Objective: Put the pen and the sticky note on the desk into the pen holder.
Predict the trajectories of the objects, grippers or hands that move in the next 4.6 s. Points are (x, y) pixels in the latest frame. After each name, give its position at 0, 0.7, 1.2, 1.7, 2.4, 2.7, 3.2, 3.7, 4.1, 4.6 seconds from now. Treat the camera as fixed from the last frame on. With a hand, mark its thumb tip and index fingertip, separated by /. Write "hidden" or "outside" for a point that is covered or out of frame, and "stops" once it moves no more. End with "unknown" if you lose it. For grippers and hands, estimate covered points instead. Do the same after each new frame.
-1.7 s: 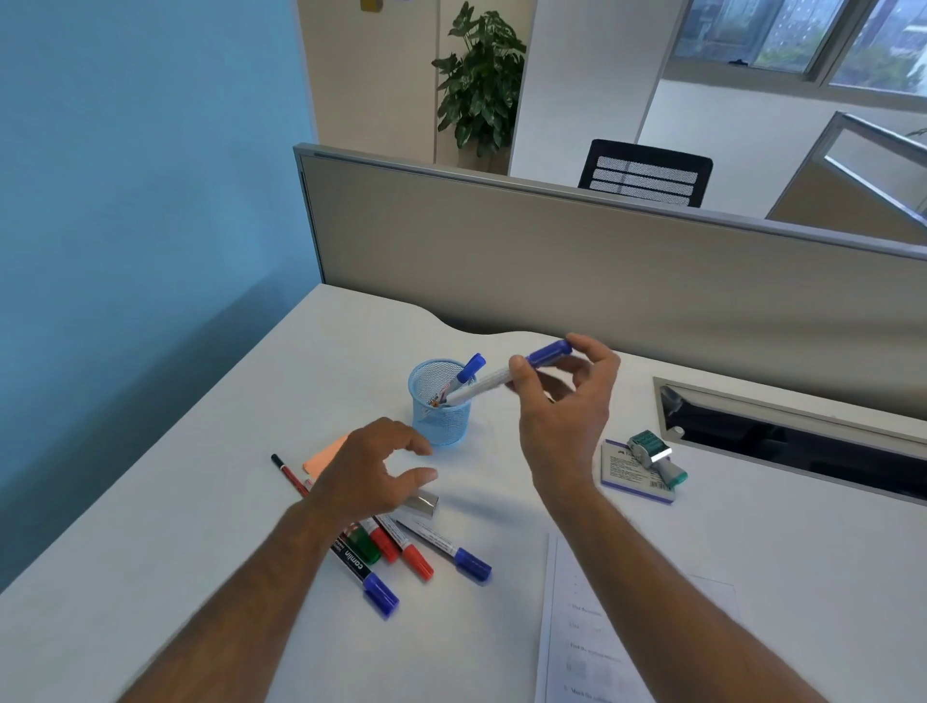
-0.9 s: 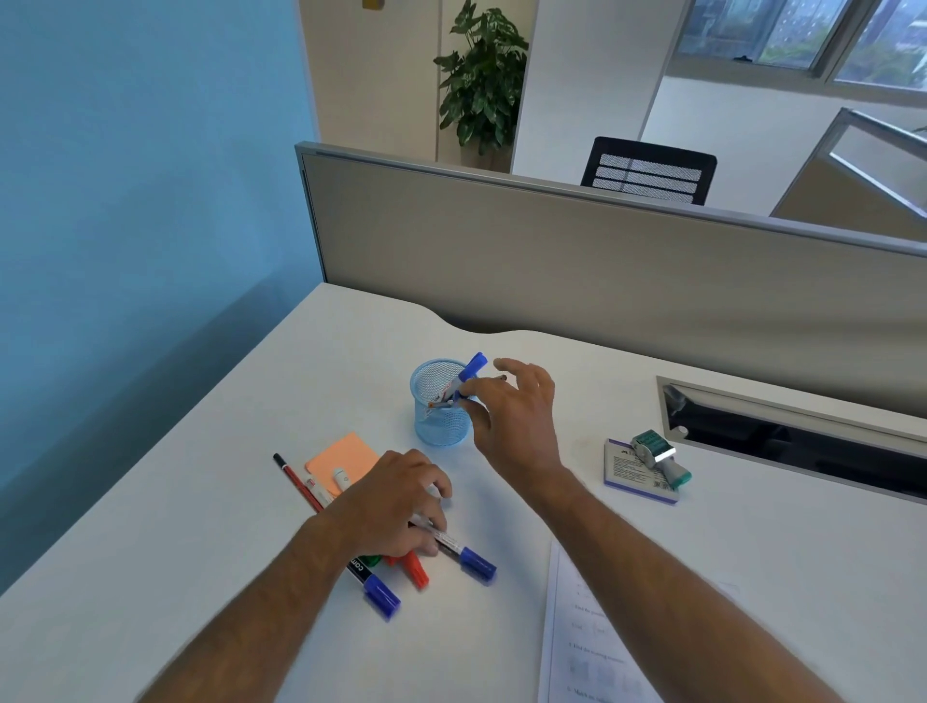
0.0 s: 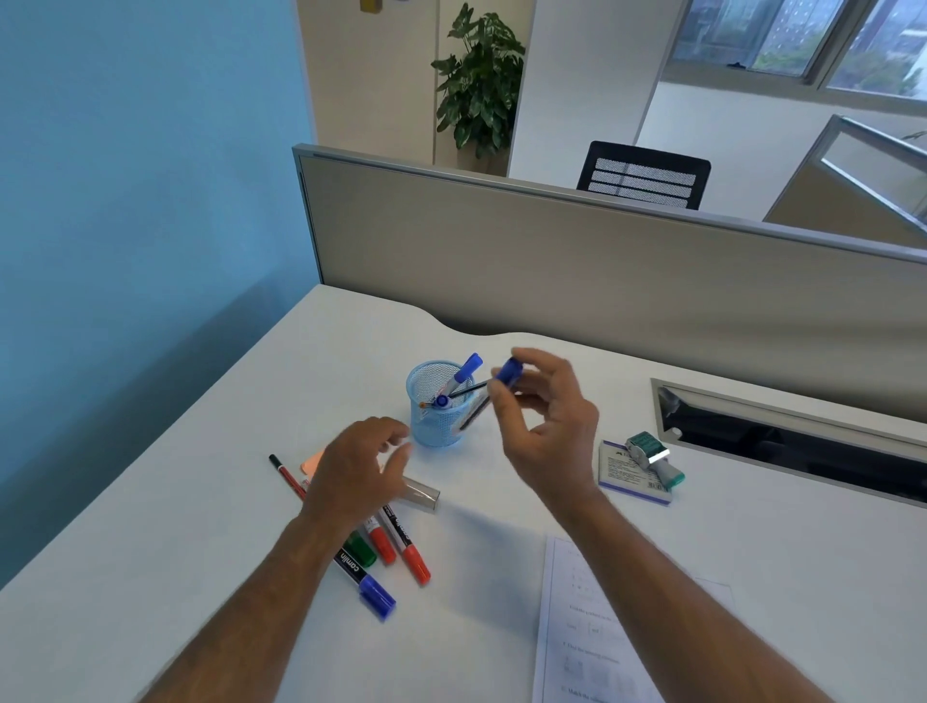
slim marker with blue cap: (491, 394) (462, 387) stops
slim black marker with red cap: (406, 545) (410, 544) (430, 470) (458, 429) (454, 388) (446, 403) (435, 401) stops
white marker with red cap: (374, 532) (374, 532) (374, 532) (374, 532) (399, 517) (412, 498) (437, 431) (457, 373) (448, 388) (457, 399)
white marker with green cap: (358, 546) (358, 546) (358, 546) (358, 546) (358, 546) (358, 546) (358, 546) (358, 546) (364, 543) (389, 533)
left hand: (410, 447)/(408, 434) (417, 567)/(434, 541) (458, 476)/(441, 462) (448, 465)/(434, 440) (414, 523)/(428, 510) (426, 504)/(431, 488) (449, 455)/(435, 425) (367, 555)/(381, 507) (373, 564)/(384, 541) (403, 544)/(401, 529)
right hand: (494, 388)/(514, 356) (472, 379)/(470, 361) (474, 423)/(483, 404) (470, 421)/(480, 398) (456, 386)/(459, 374) (457, 408)/(459, 391) (433, 444)/(437, 415) (471, 366)/(477, 343) (446, 394)/(445, 378) (456, 437)/(456, 420)

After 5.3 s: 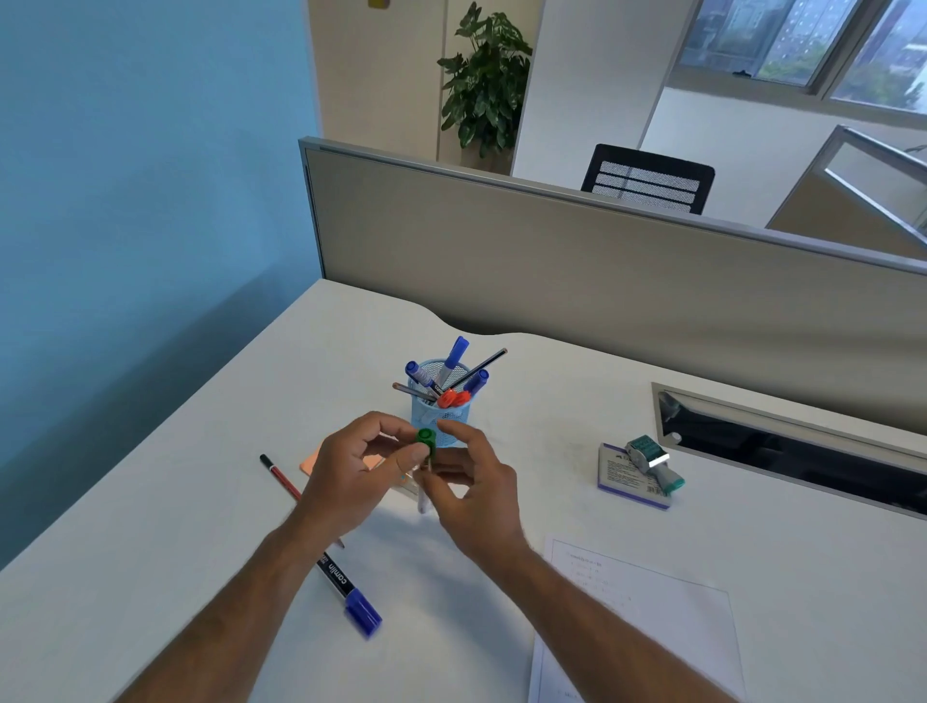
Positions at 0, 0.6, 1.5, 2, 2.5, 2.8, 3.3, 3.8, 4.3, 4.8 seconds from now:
white marker with green cap: (424, 467) (482, 373) (464, 385) (451, 394) stops
red pencil: (295, 493) (308, 505) (399, 419) (433, 416) (476, 375) (462, 381) hidden hidden hidden hidden
thick black marker with blue cap: (338, 580) (338, 580) (338, 580) (338, 580) (347, 594) (362, 577) (402, 515) (431, 480) (454, 373) (443, 383)
left hand: (418, 448)/(414, 437) (299, 519)/(329, 509) (387, 442)/(388, 433) (407, 485)/(391, 463) (348, 606)/(371, 554) (369, 593)/(373, 562) (403, 526)/(402, 518) (440, 481)/(434, 463) (416, 475)/(413, 459) (414, 490)/(424, 461)
right hand: (416, 468)/(434, 420) (478, 378)/(506, 342) (439, 405)/(441, 388) (469, 382)/(473, 368) (516, 352)/(523, 337) (477, 383)/(476, 370) (465, 402)/(471, 381) (431, 453)/(445, 421) (457, 362)/(470, 343) (443, 389)/(446, 381)

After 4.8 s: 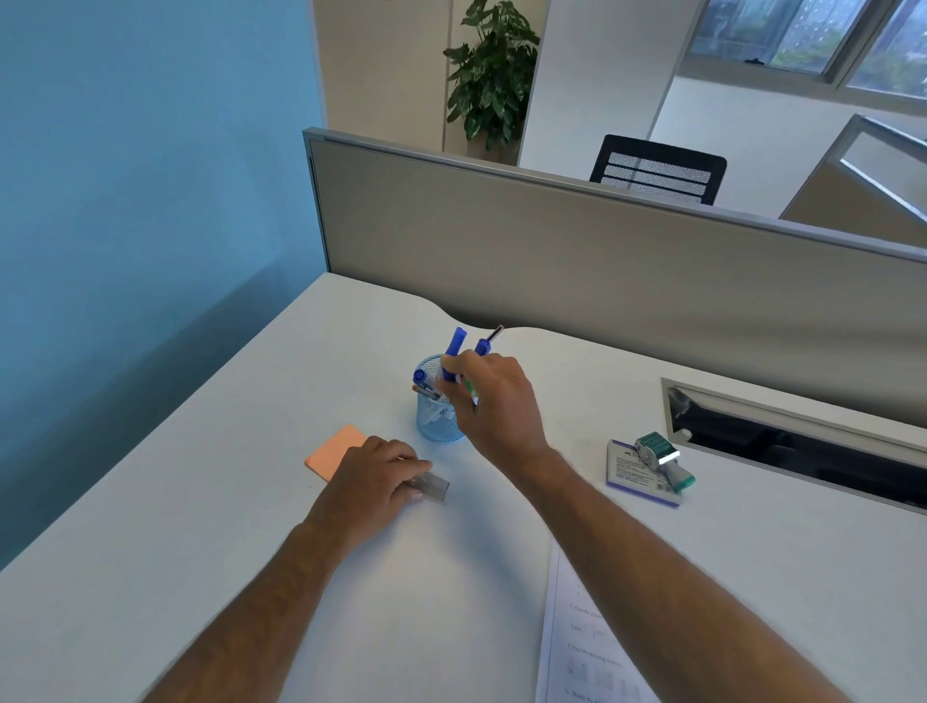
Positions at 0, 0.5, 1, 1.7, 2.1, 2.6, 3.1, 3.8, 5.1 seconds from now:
thick black marker with blue cap: (449, 378) (448, 403) stops
clear tube with orange cap: (422, 481) (411, 450) (442, 437) (455, 375) (442, 392) stops
orange sticky note pad: (336, 452) (336, 452) (336, 452) (336, 452) (338, 454) (357, 442) (419, 447) (495, 346) (446, 364)
left hand: (419, 486)/(430, 457) (430, 457)/(434, 440) (450, 440)/(444, 430) (356, 468)/(320, 438) (348, 467)/(322, 442) (360, 443)/(351, 432) (407, 426)/(401, 412) (461, 428)/(415, 373) (465, 413)/(426, 372)
right hand: (449, 385)/(453, 376) (464, 419)/(475, 401) (443, 467)/(461, 438) (465, 373)/(466, 363) (457, 390)/(458, 389) (456, 373)/(465, 378) (439, 428)/(420, 410) (525, 343)/(499, 327) (488, 366)/(472, 360)

